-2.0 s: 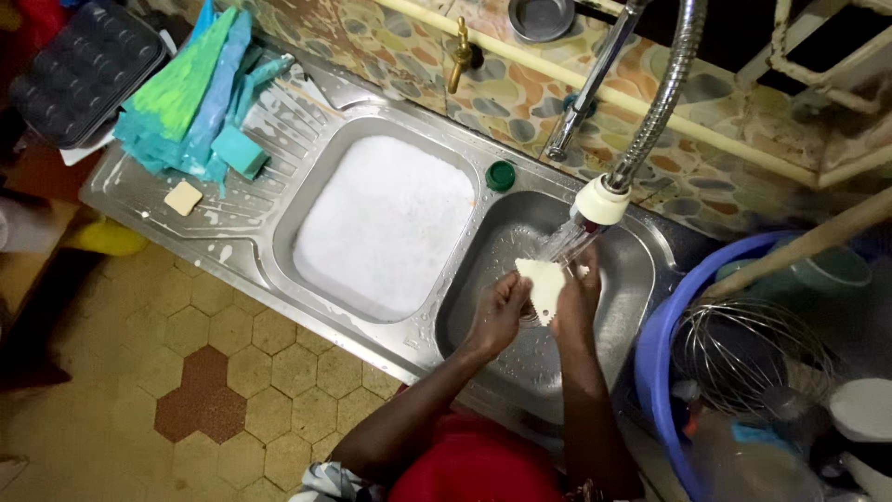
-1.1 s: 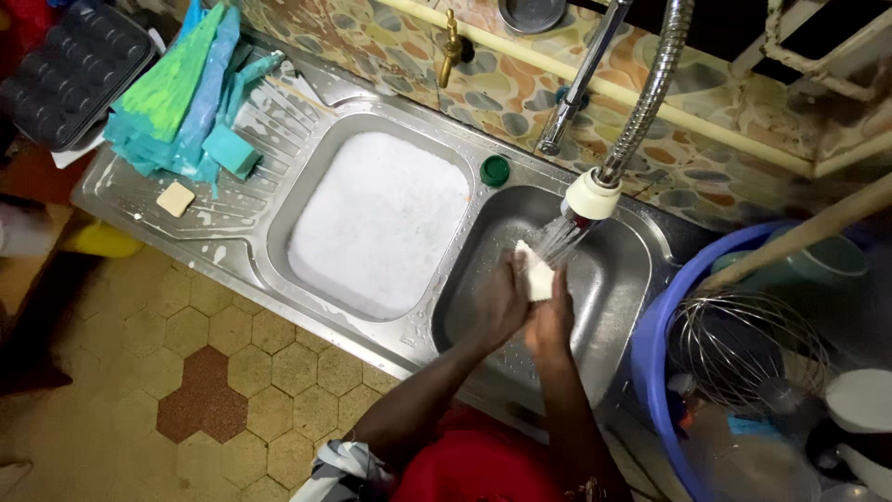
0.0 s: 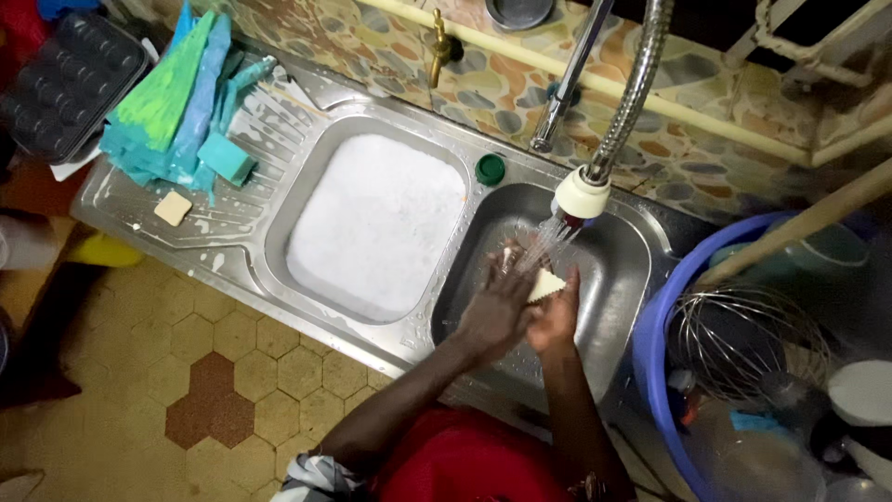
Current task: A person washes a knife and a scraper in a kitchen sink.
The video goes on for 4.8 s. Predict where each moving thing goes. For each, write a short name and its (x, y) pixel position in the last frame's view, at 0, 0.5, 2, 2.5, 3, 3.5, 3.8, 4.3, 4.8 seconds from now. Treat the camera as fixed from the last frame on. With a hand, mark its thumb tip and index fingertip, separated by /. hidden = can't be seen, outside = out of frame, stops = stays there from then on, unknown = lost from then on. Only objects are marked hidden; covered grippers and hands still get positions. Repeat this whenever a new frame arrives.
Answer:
cream triangular serrated scraper: (538, 279) hidden (537, 266) (528, 277) (533, 274) (534, 260) (526, 247) (536, 264) (534, 259)
left hand: (550, 317)/(543, 271) (527, 281)/(533, 279) (543, 321)/(540, 278) (504, 280)/(499, 280) (507, 274)/(501, 265) (521, 281)/(517, 242) (505, 259)/(508, 268) (517, 275)/(520, 288) (516, 268)/(517, 256)
right hand: (583, 260)/(537, 257) (576, 266)/(540, 252) (557, 281)/(551, 268) (538, 289)/(541, 285) (542, 285)/(550, 279) (550, 266)/(545, 260) (580, 270)/(553, 266) (571, 277)/(570, 271) (563, 277)/(566, 258)

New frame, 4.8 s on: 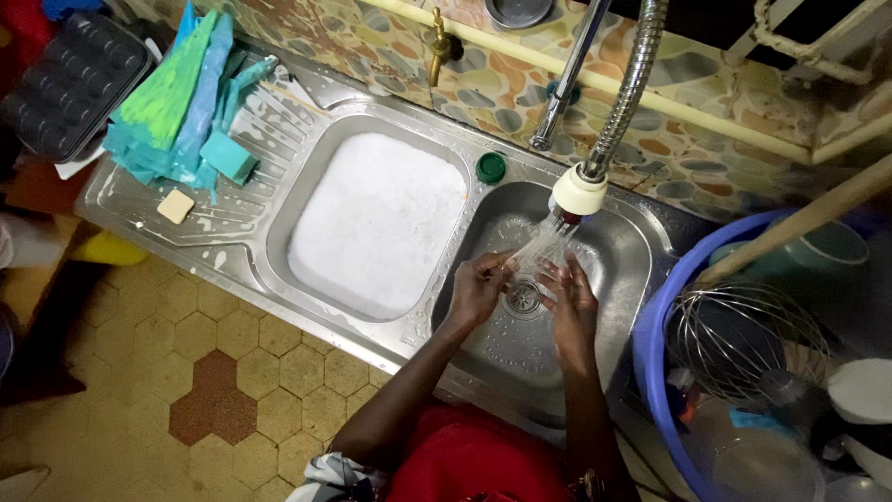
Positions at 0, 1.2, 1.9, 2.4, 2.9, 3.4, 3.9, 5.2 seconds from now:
cream triangular serrated scraper: (534, 254) (531, 255) (518, 250) (527, 257) (526, 258) (544, 254) (524, 269) (521, 282)
left hand: (516, 263)/(517, 252) (515, 278)/(507, 260) (506, 245)/(524, 258) (531, 258)/(527, 247) (536, 264)/(529, 250) (515, 249)/(523, 235) (517, 265)/(517, 239) (504, 266)/(502, 259)
right hand: (564, 272)/(567, 253) (554, 266)/(544, 268) (507, 289)/(517, 256) (528, 285)/(566, 257) (542, 283)/(553, 265) (555, 282)/(554, 271) (551, 294)/(565, 257) (537, 291)/(544, 275)

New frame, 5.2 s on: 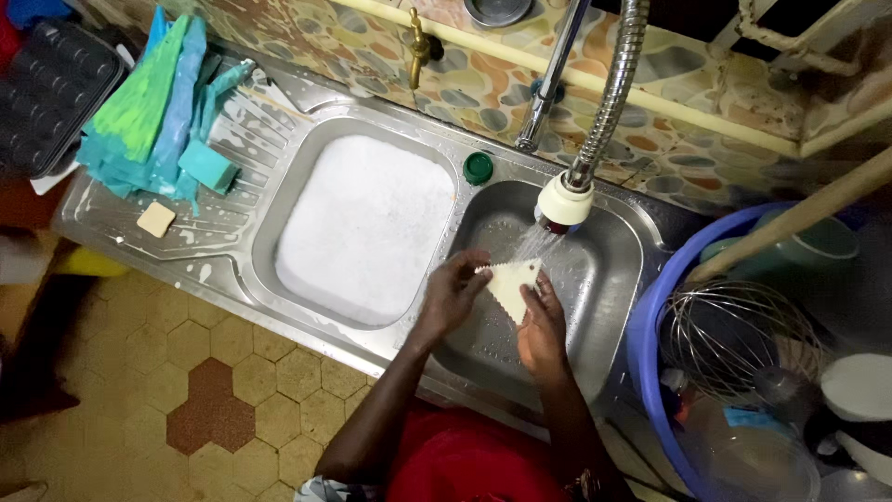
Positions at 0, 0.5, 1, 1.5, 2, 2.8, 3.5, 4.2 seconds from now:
cream triangular serrated scraper: (511, 283) (506, 268) (521, 278) (510, 297) (468, 301) (411, 339) (324, 311) (191, 326)
chrome tap handle: (527, 141) (527, 141) (527, 141) (527, 141) (527, 141) (545, 102) (546, 119) hidden
left hand: (494, 269)/(491, 261) (498, 277)/(503, 266) (509, 281)/(507, 272) (497, 261)/(489, 247) (453, 302)/(444, 305) (387, 347)/(383, 350) (299, 321)/(302, 323) (178, 357)/(181, 353)
right hand: (529, 291)/(535, 274) (506, 285)/(499, 267) (564, 273)/(516, 265) (527, 286)/(515, 284) (508, 294)/(511, 283) (552, 105)/(559, 119) (515, 137)/(516, 127) (237, 295)/(241, 292)

